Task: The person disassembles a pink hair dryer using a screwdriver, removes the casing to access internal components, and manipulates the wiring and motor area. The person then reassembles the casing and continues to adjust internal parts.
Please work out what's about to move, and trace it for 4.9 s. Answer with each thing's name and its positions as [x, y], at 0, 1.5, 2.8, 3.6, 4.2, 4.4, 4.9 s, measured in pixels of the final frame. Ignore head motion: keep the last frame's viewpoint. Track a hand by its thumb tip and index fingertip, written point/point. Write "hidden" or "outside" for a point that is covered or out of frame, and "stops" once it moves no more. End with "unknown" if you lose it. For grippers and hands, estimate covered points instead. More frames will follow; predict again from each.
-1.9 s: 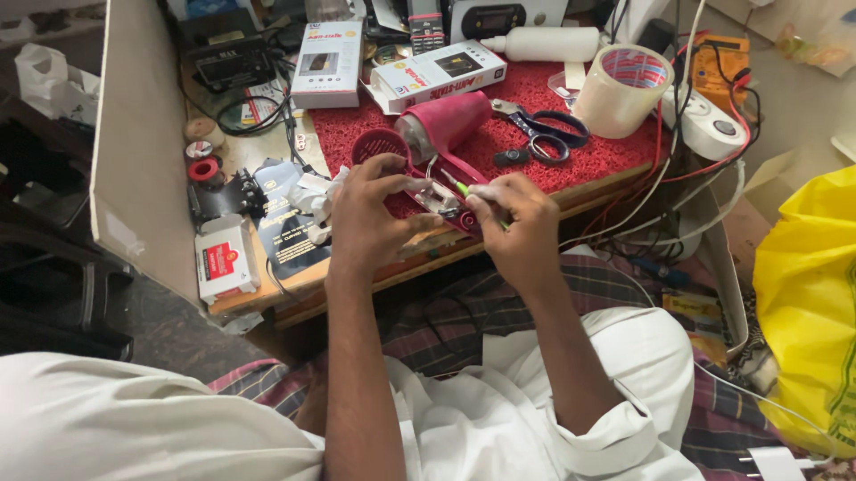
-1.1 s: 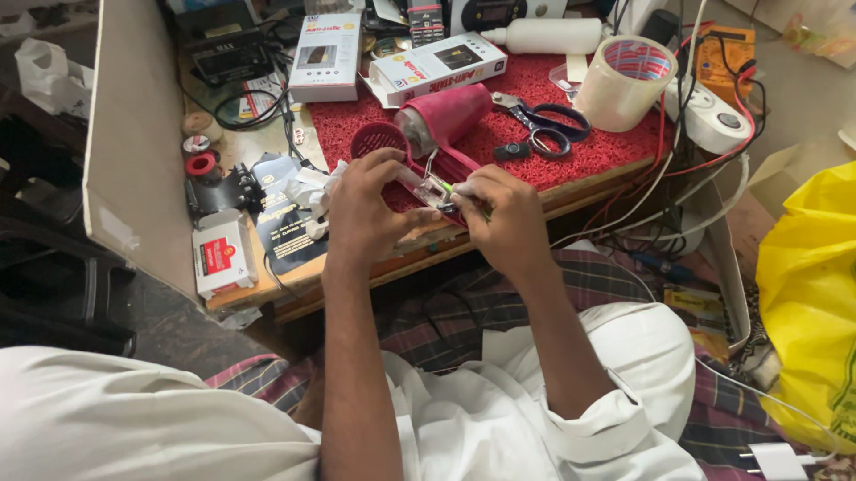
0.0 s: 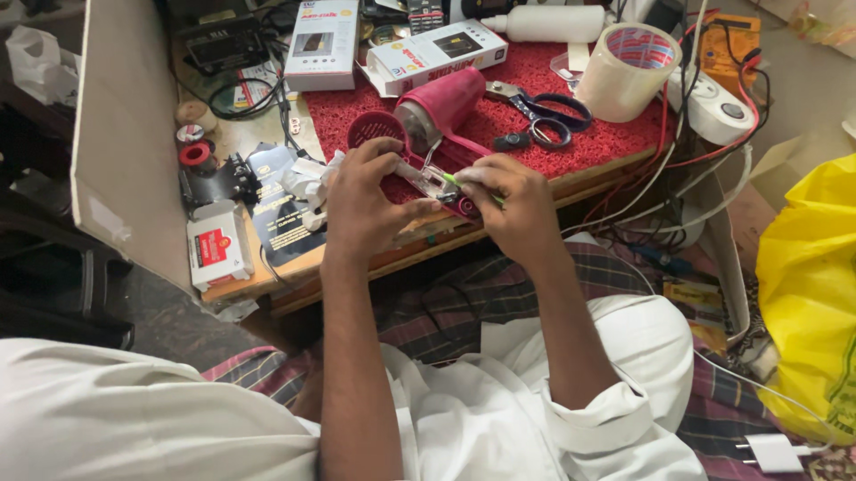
green screwdriver: [469, 187] [488, 195] [481, 209] [509, 146] [457, 149] [484, 138] [466, 151]
left hand: [436, 212]/[402, 175] [436, 208]/[410, 166] [433, 202]/[417, 168] stops
right hand: [467, 188]/[460, 175] [480, 202]/[479, 179] [474, 209]/[474, 195] [499, 153]/[504, 136] [459, 158]/[454, 142] [471, 146]/[470, 137] [460, 157]/[460, 143]

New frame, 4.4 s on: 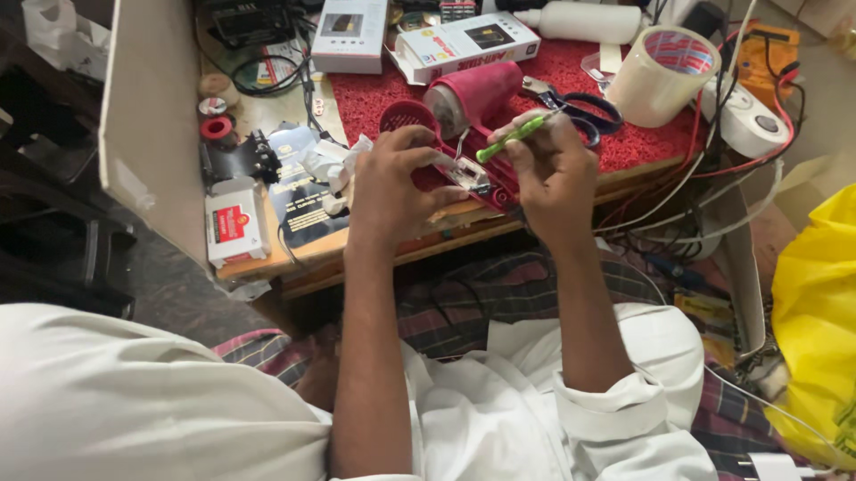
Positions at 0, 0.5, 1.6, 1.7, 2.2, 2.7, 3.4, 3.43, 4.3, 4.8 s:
pink hair dryer: [459, 118] [461, 123] [460, 117] [458, 117] [456, 119] [457, 118] [459, 118] [459, 117] [454, 119] [485, 127]
green screwdriver: [519, 134] [498, 146] [485, 149] [484, 153] [516, 136] [530, 135] [534, 165] [534, 166] [554, 185] [517, 154]
left hand: [462, 202]/[445, 163] [464, 203]/[450, 165] [462, 202]/[448, 163] [462, 201]/[446, 163] [460, 202]/[446, 165] [466, 198]/[444, 165] [458, 197]/[443, 161] [457, 197]/[443, 162] [508, 180]/[437, 148] [465, 190]/[430, 135]
right hand: [505, 140]/[505, 131] [492, 152]/[494, 137] [478, 157]/[479, 141] [479, 162]/[479, 146] [502, 146]/[510, 135] [521, 140]/[574, 78] [546, 169]/[553, 162] [546, 173]/[552, 165] [567, 189]/[556, 172] [519, 160]/[525, 145]

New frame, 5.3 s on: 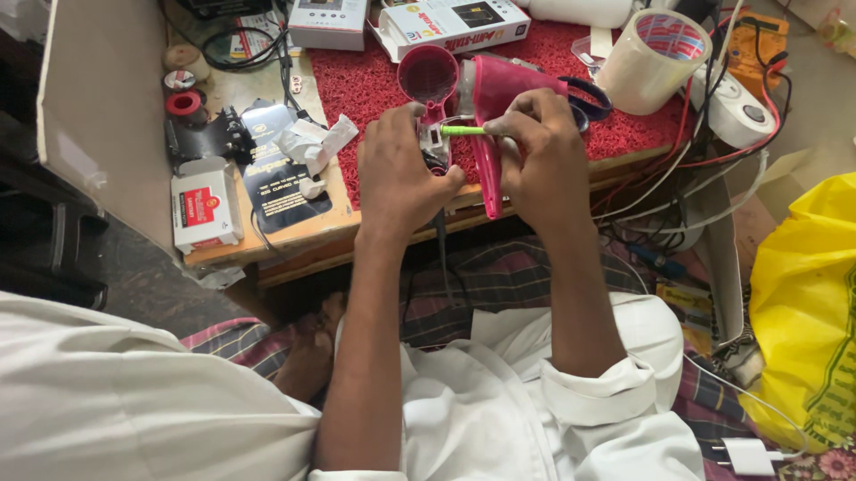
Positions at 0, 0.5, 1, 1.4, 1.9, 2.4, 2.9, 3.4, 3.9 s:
green screwdriver: [481, 131] [483, 137] [511, 127] [578, 113] [553, 132] [541, 133] [544, 140] [536, 143] [600, 109]
left hand: [455, 170]/[416, 109] [453, 171]/[421, 115] [455, 169]/[432, 117] [438, 148]/[433, 117] [424, 138]/[420, 115] [431, 142]/[429, 119] [439, 146]/[432, 122] [445, 147]/[436, 124] [421, 130]/[418, 112]
right hand: [500, 142]/[492, 125] [503, 145]/[489, 130] [531, 128]/[522, 110] [591, 120]/[590, 110] [561, 139]/[562, 122] [548, 141]/[548, 130] [547, 147]/[550, 134] [540, 151]/[544, 138] [617, 126]/[615, 114]

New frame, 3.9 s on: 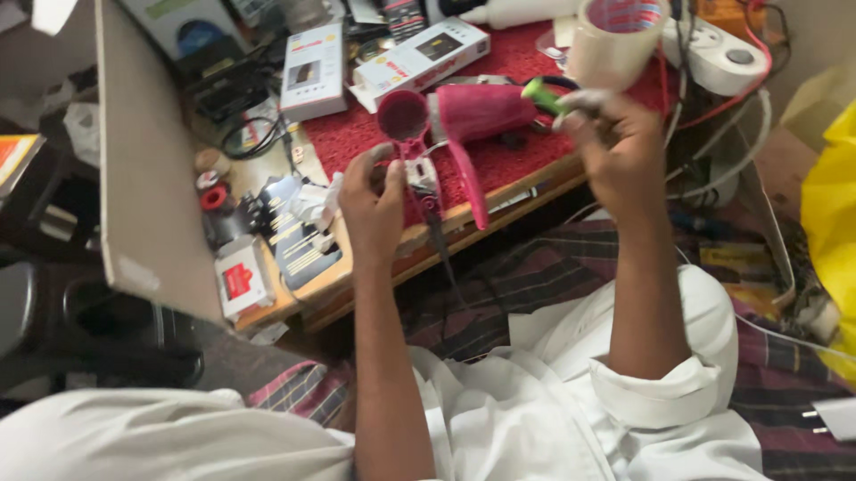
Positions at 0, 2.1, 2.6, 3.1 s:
left hand: [399, 164]/[393, 148] [386, 180]/[381, 164] [383, 177]/[380, 160] [380, 175]/[372, 161]

